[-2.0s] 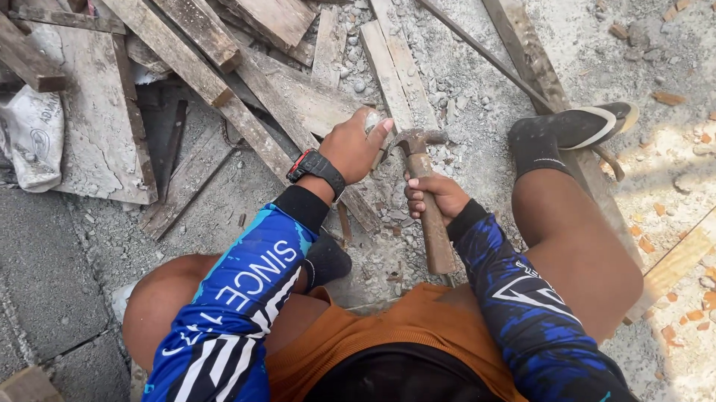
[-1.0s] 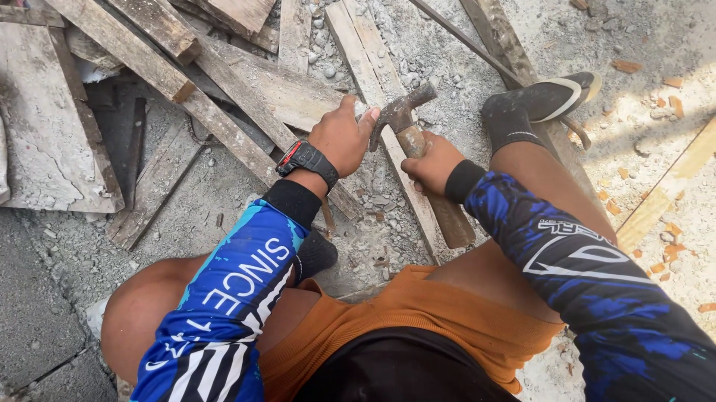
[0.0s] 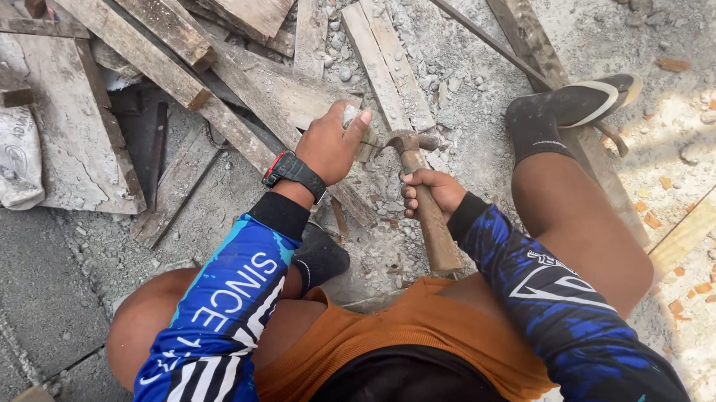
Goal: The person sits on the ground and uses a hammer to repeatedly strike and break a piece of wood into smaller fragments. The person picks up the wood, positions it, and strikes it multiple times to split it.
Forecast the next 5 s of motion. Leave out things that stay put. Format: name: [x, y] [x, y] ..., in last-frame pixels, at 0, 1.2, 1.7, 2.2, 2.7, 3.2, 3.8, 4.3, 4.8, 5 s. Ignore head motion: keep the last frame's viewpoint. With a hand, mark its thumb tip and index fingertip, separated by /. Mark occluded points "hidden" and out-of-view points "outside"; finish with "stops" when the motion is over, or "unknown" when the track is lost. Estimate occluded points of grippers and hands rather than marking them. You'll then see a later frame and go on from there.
claw hammer with wooden handle: [423, 192] [428, 188] [424, 186] [422, 189] [428, 189] [432, 181] [438, 167] [421, 152] [454, 138] [466, 169]
short pale wooden plank with nails: [355, 126] [360, 131] [360, 132] [362, 132] [362, 135] [363, 139] [356, 135] [341, 137] [348, 140] [342, 137]
left hand: [366, 109]/[351, 107] [370, 117]/[359, 113] [374, 120]/[362, 117] [375, 121]/[366, 116] [380, 128]/[374, 123] [382, 131]/[372, 127] [372, 125]/[367, 125] [350, 122]/[345, 120] [349, 110]/[346, 115] [331, 107]/[330, 119]
right hand: [409, 178]/[409, 180] [410, 177]/[407, 166] [404, 181]/[403, 170] [402, 184]/[404, 169] [406, 187]/[409, 183] [411, 186]/[418, 181] [417, 170]/[432, 155] [414, 168]/[415, 148] [429, 151]/[438, 135] [436, 149]/[449, 135]

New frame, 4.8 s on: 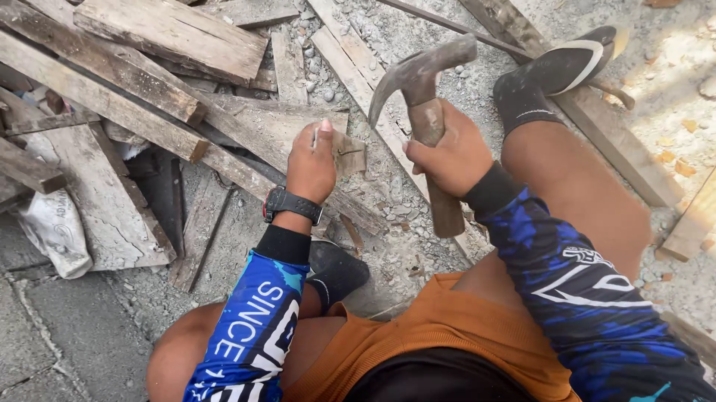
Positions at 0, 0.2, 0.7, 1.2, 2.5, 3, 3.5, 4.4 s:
claw hammer with wooden handle: [431, 128] [448, 157] [414, 149] [469, 139] [504, 142] [485, 136] [413, 167] [425, 174]
short pale wooden plank with nails: [333, 148] [328, 147] [327, 154] [315, 152] [310, 139] [334, 138] [364, 114] [337, 143]
left hand: [326, 121]/[329, 124] [310, 121]/[314, 132] [314, 127]/[324, 136] [284, 124]/[304, 139] [368, 143]/[333, 116] [380, 142]/[347, 135] [388, 146]/[351, 124] [374, 146]/[342, 142]
right hand: [408, 146]/[415, 128] [411, 143]/[427, 126] [395, 135]/[390, 135] [471, 103]/[450, 103] [509, 110]/[493, 101] [471, 135]/[475, 121] [406, 181]/[412, 166] [414, 181]/[422, 177]

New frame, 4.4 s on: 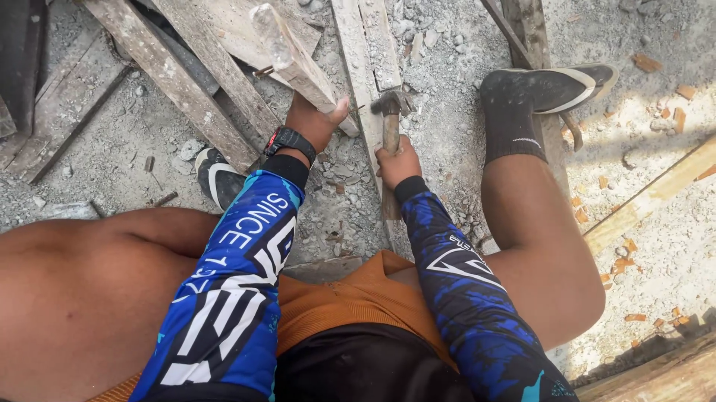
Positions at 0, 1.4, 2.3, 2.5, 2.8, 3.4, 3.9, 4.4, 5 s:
claw hammer with wooden handle: [390, 147] [513, 178] [448, 67] [435, 83] [458, 76] [450, 90] [475, 81] [465, 97] [494, 65]
short pale wooden plank with nails: [305, 74] [292, 125] [361, 76] [364, 80] [364, 78] [370, 88] [367, 86] [367, 80] [367, 70]
left hand: [351, 95]/[310, 74] [289, 150]/[271, 108] [363, 108]/[360, 56] [362, 94]/[365, 55] [357, 86]/[366, 50] [372, 100]/[373, 59] [364, 94]/[370, 59] [361, 88]/[369, 53] [361, 92]/[366, 52]
right hand: [378, 151]/[385, 149] [513, 172]/[498, 152] [424, 78]/[464, 71] [417, 82]/[451, 76] [430, 82]/[461, 75] [438, 90]/[451, 97] [459, 81]/[467, 85] [453, 89]/[461, 92] [478, 65]/[497, 58]

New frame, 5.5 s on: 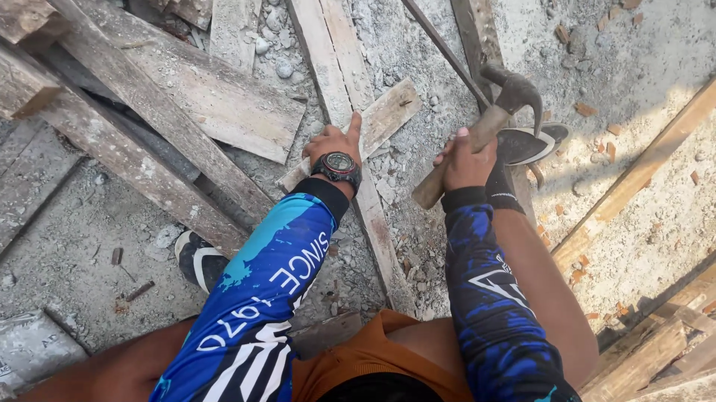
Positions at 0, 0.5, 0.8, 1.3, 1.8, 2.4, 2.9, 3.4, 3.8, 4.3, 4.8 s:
claw hammer with wooden handle: [474, 137] [440, 149] [432, 140] [589, 189] [582, 206] [649, 233] [634, 226] [532, 184] [490, 154] [484, 206] [402, 187]
short pale wooden plank with nails: [352, 136] [355, 138] [347, 124] [362, 128] [353, 149] [336, 126] [97, 92] [169, 48] [210, 69] [285, 78] [304, 155]
left hand: [347, 141]/[353, 106] [348, 138]/[352, 104] [345, 137]/[350, 103] [347, 164]/[368, 151] [342, 204]/[341, 145] [308, 162]/[308, 97] [98, 147]/[148, 31] [160, 60]/[206, 34] [203, 79]/[239, 58] [271, 101]/[306, 75] [289, 166]/[319, 147]
right hand: [461, 127]/[467, 131] [429, 138]/[433, 141] [421, 144]/[427, 147] [584, 185]/[572, 169] [601, 182]/[592, 176] [685, 213]/[665, 200] [672, 202]/[632, 184] [548, 161]/[504, 146] [497, 151]/[470, 134] [485, 200]/[470, 184] [390, 189]/[405, 176]

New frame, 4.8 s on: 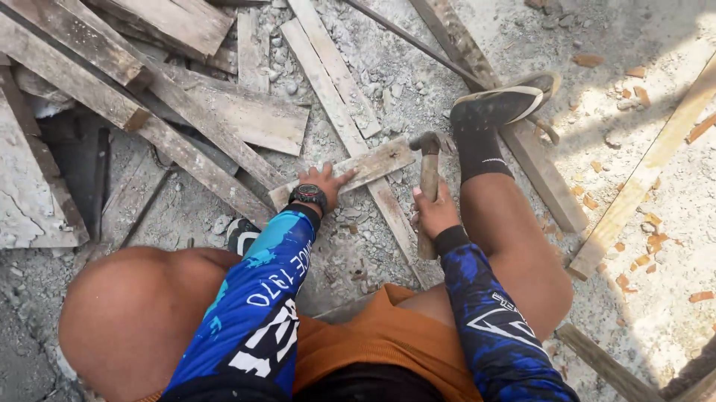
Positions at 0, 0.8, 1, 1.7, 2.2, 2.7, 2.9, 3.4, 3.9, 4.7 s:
claw hammer with wooden handle: [430, 185] [444, 184] [414, 199] [398, 217] [394, 206] [406, 198] [412, 183] [407, 191] [420, 187] [448, 170]
short pale wooden plank with nails: [342, 175] [337, 189] [337, 181] [338, 184] [337, 184] [332, 177] [328, 173] [326, 179] [346, 180] [344, 209]
left hand: [332, 185]/[354, 167] [329, 194]/[349, 176] [329, 194]/[350, 174] [328, 198]/[350, 179] [324, 194]/[348, 175] [325, 189]/[348, 175] [325, 189]/[349, 174] [323, 192]/[346, 174] [333, 207]/[347, 166] [334, 235]/[334, 239]
right hand: [416, 187]/[433, 177] [421, 185]/[436, 180] [409, 205]/[422, 195] [403, 225]/[406, 210] [401, 216]/[405, 208] [403, 212]/[409, 209] [399, 206]/[405, 202] [396, 208]/[402, 205] [405, 192]/[408, 192] [431, 169]/[435, 177]

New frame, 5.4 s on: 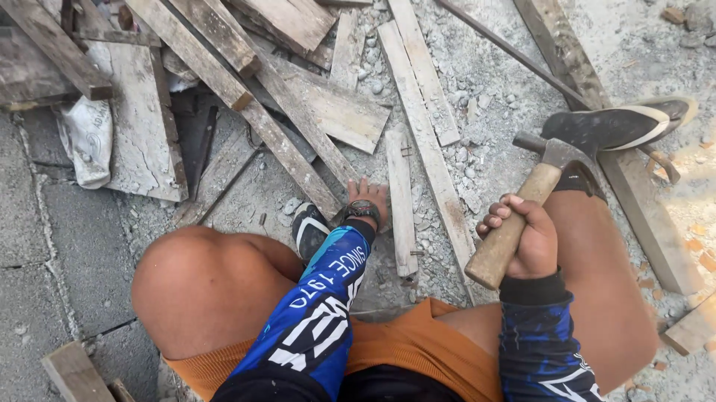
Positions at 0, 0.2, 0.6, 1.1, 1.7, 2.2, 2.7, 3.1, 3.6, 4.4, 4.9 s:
claw hammer with wooden handle: [527, 203] [522, 202] [518, 204] [504, 202] [478, 198] [474, 193] [476, 197] [478, 200] [480, 201] [464, 212] [429, 180]
short pale wooden plank with nails: [401, 203] [401, 203] [395, 202] [406, 201] [416, 187] [409, 185] [414, 204] [412, 209] [407, 207] [401, 197] [408, 200]
left hand: [381, 198]/[384, 186] [364, 217]/[366, 210] [394, 210]/[380, 198] [399, 200]/[393, 200] [412, 180]/[399, 178] [415, 189]/[394, 193] [417, 209]/[401, 224] [414, 217]/[394, 223] [402, 214]/[386, 212] [396, 182]/[382, 184] [407, 186]/[399, 197]
right hand: [516, 199]/[511, 201] [510, 201]/[504, 202] [506, 203]/[503, 200] [500, 199]/[492, 192] [476, 201]/[468, 192] [472, 195]/[463, 188] [474, 197]/[465, 191] [474, 200]/[482, 174] [484, 192]/[474, 177] [446, 222]/[450, 210] [424, 169]/[434, 168]

